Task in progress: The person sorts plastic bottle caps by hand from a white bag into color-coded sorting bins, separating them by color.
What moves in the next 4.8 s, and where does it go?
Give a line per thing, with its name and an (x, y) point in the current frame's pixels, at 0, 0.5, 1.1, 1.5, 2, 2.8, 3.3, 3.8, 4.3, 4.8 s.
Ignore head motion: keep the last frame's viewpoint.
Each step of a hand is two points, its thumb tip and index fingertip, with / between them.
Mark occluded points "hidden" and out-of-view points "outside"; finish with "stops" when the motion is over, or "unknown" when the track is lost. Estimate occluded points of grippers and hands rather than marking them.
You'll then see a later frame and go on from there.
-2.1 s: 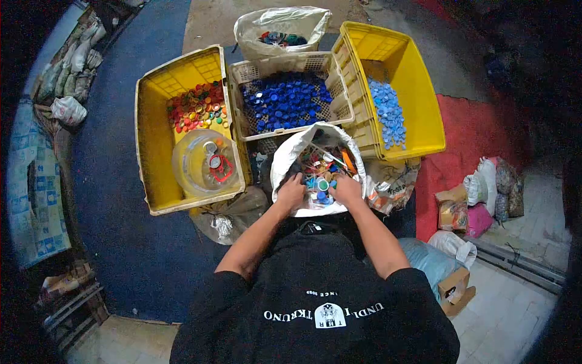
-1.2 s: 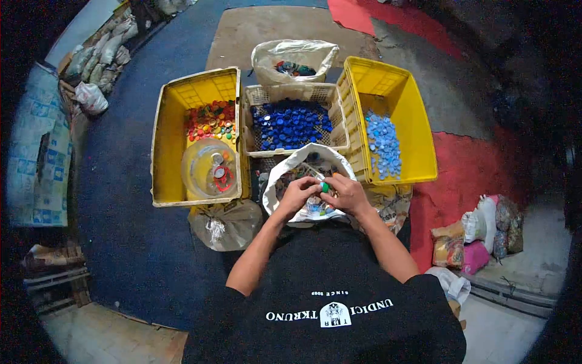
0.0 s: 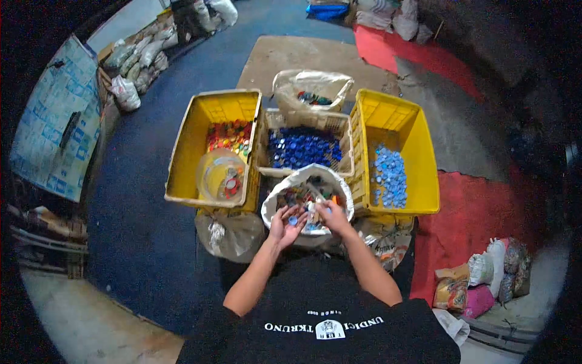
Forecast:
handful of light blue caps: (293, 220) (286, 215) (265, 213) (262, 216) (263, 212) (269, 213) (284, 219) (260, 210) (327, 195) hidden
left hand: (285, 206)/(298, 206) (279, 203)/(289, 202) (255, 202)/(265, 201) (254, 204)/(263, 204) (259, 199)/(268, 202) (267, 201)/(274, 203) (282, 203)/(294, 209) (259, 200)/(268, 201) (329, 186)/(334, 193) (308, 186)/(313, 184)
right hand: (315, 207)/(318, 206) (311, 192)/(299, 192) (298, 220)/(300, 216) (299, 219)/(301, 217) (298, 223)/(300, 216) (303, 216)/(306, 212) (287, 219)/(295, 208) (273, 215)/(277, 208) (328, 201)/(328, 194) (356, 227)/(356, 225)

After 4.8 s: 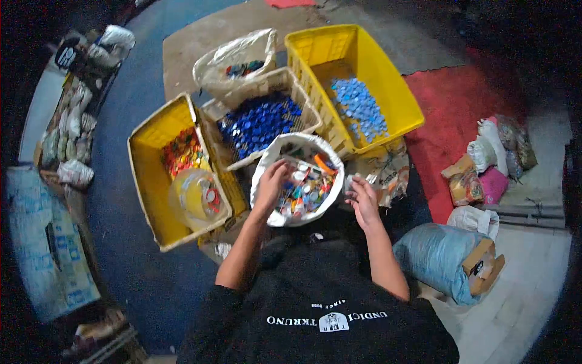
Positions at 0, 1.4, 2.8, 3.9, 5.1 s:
white bag of mixed caps: (298, 179) (298, 179) (292, 182) (289, 175) (287, 175)
left hand: (284, 167)/(288, 161) (290, 202)/(289, 201) (257, 181)/(265, 175) (259, 206)/(253, 187) (271, 192)/(285, 184)
right hand: (355, 183)/(353, 179) (298, 195)/(297, 192) (306, 155)/(301, 160) (275, 185)/(273, 182) (294, 206)/(289, 197)

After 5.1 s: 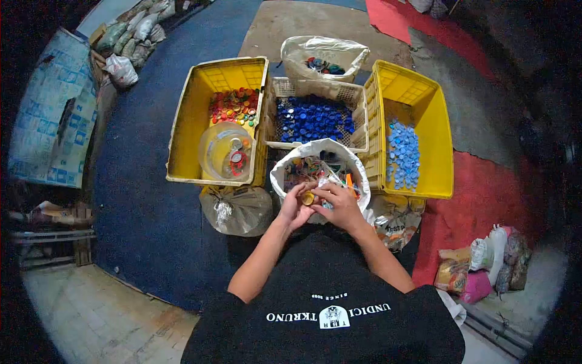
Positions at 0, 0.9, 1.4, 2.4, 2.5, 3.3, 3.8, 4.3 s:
gold bottle caps: (307, 197) (278, 231) (313, 190) hidden hidden hidden hidden hidden
left hand: (303, 182)/(317, 183) (267, 223)/(275, 219) (303, 181)/(316, 178) (214, 137)/(218, 133) (242, 155)/(242, 148) (283, 175)/(267, 153) (276, 187)/(280, 172) (302, 176)/(301, 177)
right hand: (317, 204)/(317, 195) (300, 181)/(298, 176) (325, 190)/(322, 185) (286, 138)/(290, 131) (309, 158)/(309, 155) (295, 190)/(297, 182) (302, 184)/(307, 183) (316, 202)/(320, 203)

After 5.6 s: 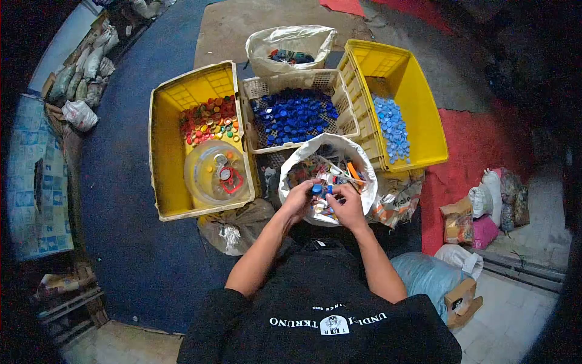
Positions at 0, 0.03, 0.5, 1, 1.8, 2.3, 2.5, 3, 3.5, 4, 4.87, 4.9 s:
handful of dark blue caps: (317, 189) (319, 190) (330, 198) (333, 195) (257, 217) (269, 221) (273, 225) (285, 214) (319, 197) (317, 201) (286, 211) (287, 210)
left hand: (313, 181)/(321, 180) (314, 182)/(322, 181) (328, 195)/(328, 190) (314, 184)/(324, 187) (249, 207)/(256, 205) (259, 212)/(266, 209) (265, 214)/(271, 212) (273, 204)/(286, 198) (308, 177)/(326, 182) (317, 197)/(321, 190) (282, 205)/(288, 197) (283, 205)/(289, 196)
right hand: (329, 197)/(334, 195) (329, 198)/(333, 195) (329, 204)/(335, 201) (331, 201)/(331, 189) (300, 169)/(303, 168) (298, 162)/(298, 154) (296, 161)/(295, 154) (314, 185)/(316, 179) (328, 205)/(330, 198) (321, 210)/(323, 204) (312, 169)/(312, 166) (313, 168)/(313, 165)

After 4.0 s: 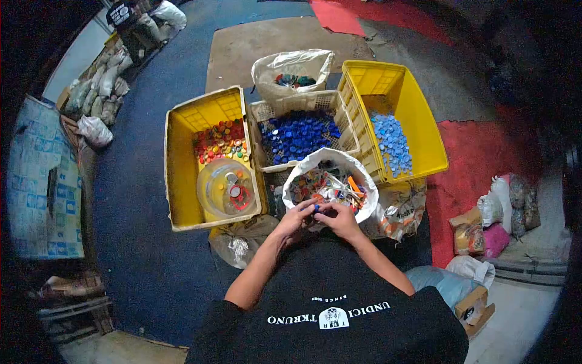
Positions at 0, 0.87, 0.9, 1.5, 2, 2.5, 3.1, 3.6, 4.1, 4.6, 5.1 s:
handful of dark blue caps: (316, 209) (287, 219) (288, 218) (294, 209) (331, 198) hidden hidden hidden hidden hidden hidden
handful of light blue caps: hidden hidden hidden hidden hidden hidden hidden hidden hidden (347, 194) (362, 196)
left hand: (315, 205)/(319, 200) (283, 213)/(289, 207) (284, 213)/(291, 206) (294, 202)/(300, 196) (323, 185)/(334, 187) (277, 137)/(307, 138) (303, 213)/(285, 210) (299, 223)/(288, 217) (315, 192)/(308, 185) (300, 206)/(300, 205) (343, 198)/(335, 185)
right hand: (319, 217)/(321, 212) (314, 184)/(315, 181) (315, 183)/(316, 181) (323, 187)/(322, 188) (343, 197)/(343, 193) (340, 147)/(341, 135) (322, 208)/(321, 201) (301, 207)/(303, 203) (307, 204)/(308, 202) (347, 195)/(346, 188) (364, 184)/(357, 186)

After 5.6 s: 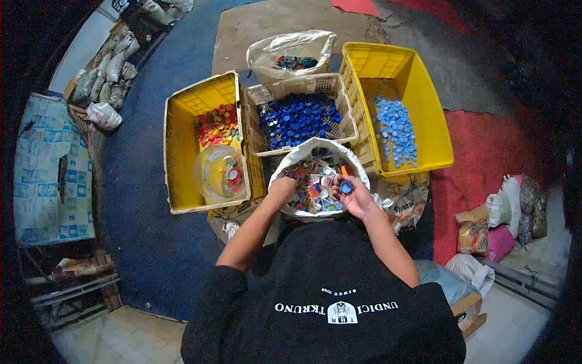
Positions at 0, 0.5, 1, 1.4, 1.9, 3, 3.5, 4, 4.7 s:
handful of light blue caps: (346, 187) (355, 204) (370, 211) hidden hidden hidden hidden hidden hidden
left hand: (287, 191)/(290, 187) (291, 189)/(290, 189) (325, 183)/(324, 192) (394, 138)/(395, 153) (330, 204)/(324, 197) (307, 229)/(315, 223) (312, 230)/(313, 221) (321, 214)/(320, 210) (313, 219)/(311, 217)
right hand: (345, 176)/(338, 179) (357, 192)/(350, 193) (378, 201)/(367, 201) (444, 177)/(421, 165) (387, 193)/(381, 187) (315, 219)/(310, 215) (310, 219)/(305, 210) (322, 226)/(319, 225) (329, 189)/(335, 170)

